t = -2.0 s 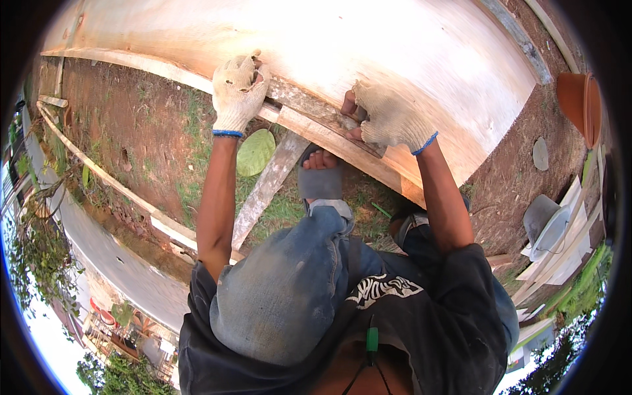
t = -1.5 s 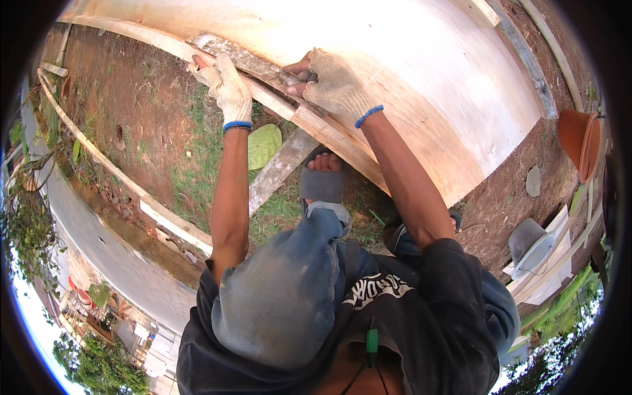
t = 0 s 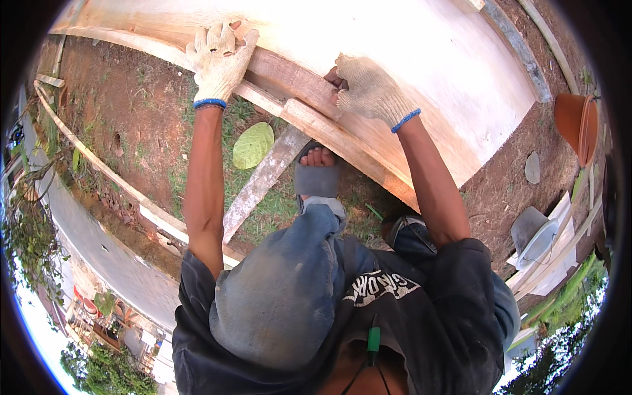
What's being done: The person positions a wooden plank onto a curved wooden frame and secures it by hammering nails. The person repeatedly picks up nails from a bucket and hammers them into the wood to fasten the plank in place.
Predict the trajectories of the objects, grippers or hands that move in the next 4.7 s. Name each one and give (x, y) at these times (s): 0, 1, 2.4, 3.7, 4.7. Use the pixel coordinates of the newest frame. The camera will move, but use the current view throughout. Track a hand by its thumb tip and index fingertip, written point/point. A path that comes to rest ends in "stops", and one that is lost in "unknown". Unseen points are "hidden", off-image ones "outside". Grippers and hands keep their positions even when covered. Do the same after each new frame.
short wooden plank: (284, 76) (315, 86) (295, 91) (288, 87) (290, 91)
left hand: (253, 39)/(237, 23) (263, 53)/(258, 42) (262, 111)/(265, 58) (260, 89)/(265, 52) (264, 92)/(257, 58)
right hand: (337, 95)/(333, 77) (370, 91)/(357, 95) (338, 159)/(345, 103) (326, 122)/(331, 96) (328, 112)/(360, 70)

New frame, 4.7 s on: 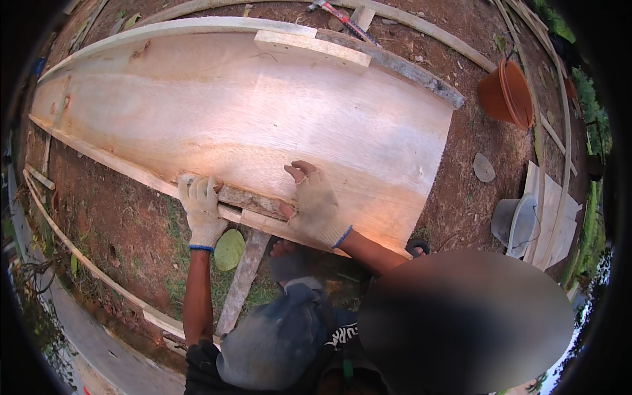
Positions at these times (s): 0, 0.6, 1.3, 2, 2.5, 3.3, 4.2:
short wooden plank: (245, 199) (240, 194) (239, 189) (243, 190) (241, 195) (241, 183) (242, 188)
left hand: (227, 204)/(214, 177) (229, 204)/(219, 174) (227, 204)/(218, 169) (226, 199)/(218, 168) (240, 222)/(240, 177) (295, 210)/(305, 216) (300, 232)/(292, 246)
right hand: (276, 209)/(291, 166) (285, 241)/(277, 194) (294, 238)/(278, 194) (316, 180)/(310, 172) (442, 241)/(438, 221) (406, 231)/(414, 234) (413, 228)/(417, 229)

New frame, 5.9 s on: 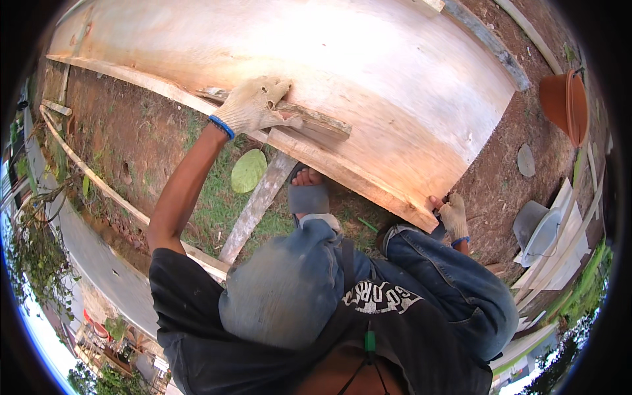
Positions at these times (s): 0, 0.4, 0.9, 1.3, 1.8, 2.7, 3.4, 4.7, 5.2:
short wooden plank: (278, 109) (353, 64) (345, 79) (299, 104) (278, 108) (279, 108) (269, 115) (230, 128) (245, 126)
orange bucket of nails: (564, 106) (564, 106) (564, 106) (564, 106) (564, 106) (564, 106) (564, 106) (545, 137) (543, 136)
left hand: (293, 118)/(283, 92) (337, 54)/(331, 57) (305, 58)/(355, 68) (233, 131)/(221, 128) (262, 92)/(238, 114) (244, 87)/(205, 117) (242, 85)/(211, 100) (217, 94)/(188, 105) (227, 94)/(214, 109)
right hand: (431, 196)/(438, 203) (436, 193)/(442, 194) (378, 176)/(381, 126) (342, 154)/(335, 118) (325, 137)/(324, 119) (319, 130)/(316, 117) (480, 125)/(486, 115) (550, 163)/(558, 159) (522, 135)/(526, 127)

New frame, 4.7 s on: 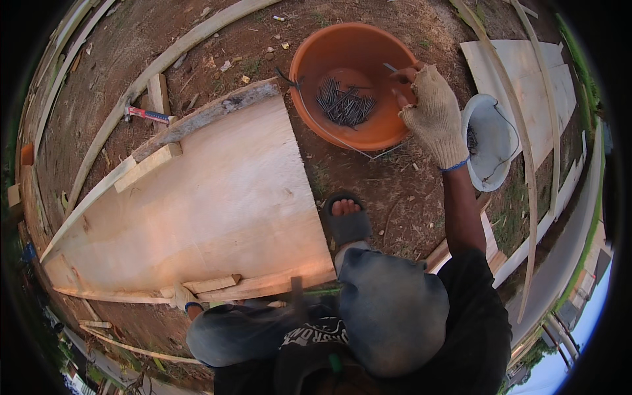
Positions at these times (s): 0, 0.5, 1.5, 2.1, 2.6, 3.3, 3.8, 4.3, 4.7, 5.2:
short wooden plank: (202, 286) (205, 283) (205, 271) (202, 276) (198, 275) (195, 279) (208, 275) (203, 277) stops
red-handled claw hammer: (148, 115) (148, 115) (148, 115) (148, 115) (148, 115) (148, 115) (155, 89) (120, 167) (123, 230) (145, 242)
long steel nail: hidden hidden (142, 240) (161, 273) (153, 275) (156, 270) (154, 272) (154, 279) stops
left hand: (177, 278)/(170, 293) (178, 278)/(182, 288) (185, 270)/(179, 297) (186, 269)/(181, 293) (165, 271)/(160, 267) (169, 268)/(171, 271) stops
right hand: (394, 96)/(397, 76) (365, 91)/(361, 77) (144, 221)/(135, 206) (167, 260)/(158, 253) (164, 262)/(158, 255) (165, 258)/(156, 252) (173, 95)/(180, 77) (137, 167)/(134, 154) (143, 226)/(132, 221) (151, 230)/(142, 222)

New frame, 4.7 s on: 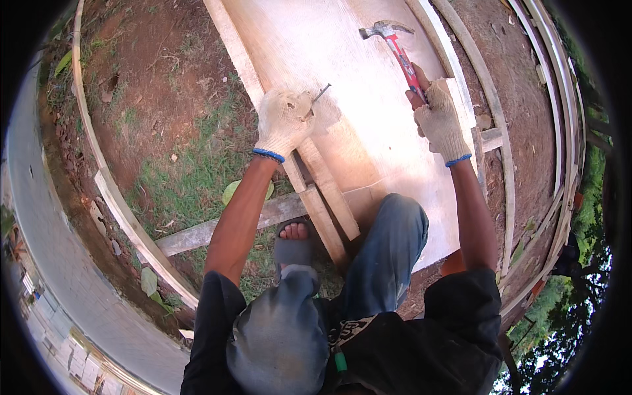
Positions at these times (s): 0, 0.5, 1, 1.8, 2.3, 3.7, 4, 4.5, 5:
short wooden plank: (318, 170) (319, 172) (318, 170) (319, 171) (316, 173) (322, 158) (302, 152) (296, 135) (306, 142)
red-handled claw hammer: (402, 59) (372, 86) (414, 71) (416, 65) (384, 77) (348, 147) (345, 142) (350, 150) (353, 141)
left hand: (310, 110)/(305, 108) (312, 106)/(306, 105) (311, 109)/(309, 103) (313, 108)/(306, 106) (311, 108)/(303, 107) (310, 121)/(291, 125) (300, 123)/(286, 124) (289, 134)/(279, 138) (264, 181)/(249, 180)
right hand: (406, 102)/(406, 75) (399, 113)/(397, 89) (418, 100)/(422, 77) (407, 101)/(410, 76) (402, 108)/(402, 84) (332, 186)/(347, 175) (329, 182)/(342, 176) (333, 181)/(344, 181) (334, 181)/(345, 181)

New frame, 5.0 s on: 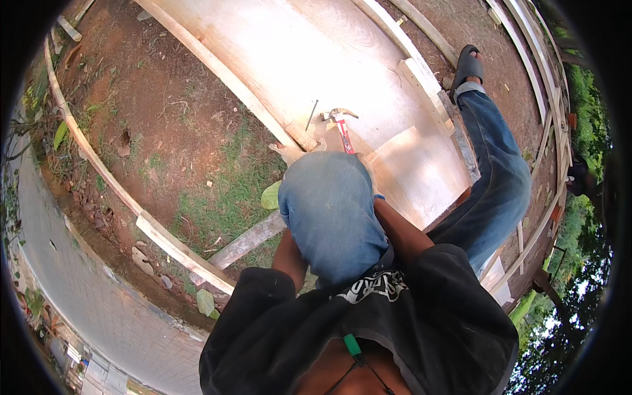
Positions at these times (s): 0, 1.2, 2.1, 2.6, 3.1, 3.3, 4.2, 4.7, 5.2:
short wooden plank: (308, 143) (320, 170) stops
red-handled claw hammer: (344, 131) (341, 142) (324, 157) (324, 138) (353, 106) (378, 57) (397, 35) (349, 97) (353, 90)
left hand: (286, 183)/(271, 187) (330, 163)/(284, 169) (340, 163)/(291, 162) (335, 160)/(294, 164) (336, 161)/(293, 166) (336, 163)/(290, 167) (335, 166)/(289, 172) (335, 165)/(286, 173) (335, 167)/(283, 175)
right hand: (339, 167)/(347, 164) (340, 178)/(347, 168) (354, 167)/(347, 160) (348, 150)/(352, 150) (372, 108)/(379, 121) (388, 77)/(388, 94) (396, 62)/(392, 79) (363, 101)/(372, 115) (370, 94)/(377, 109)

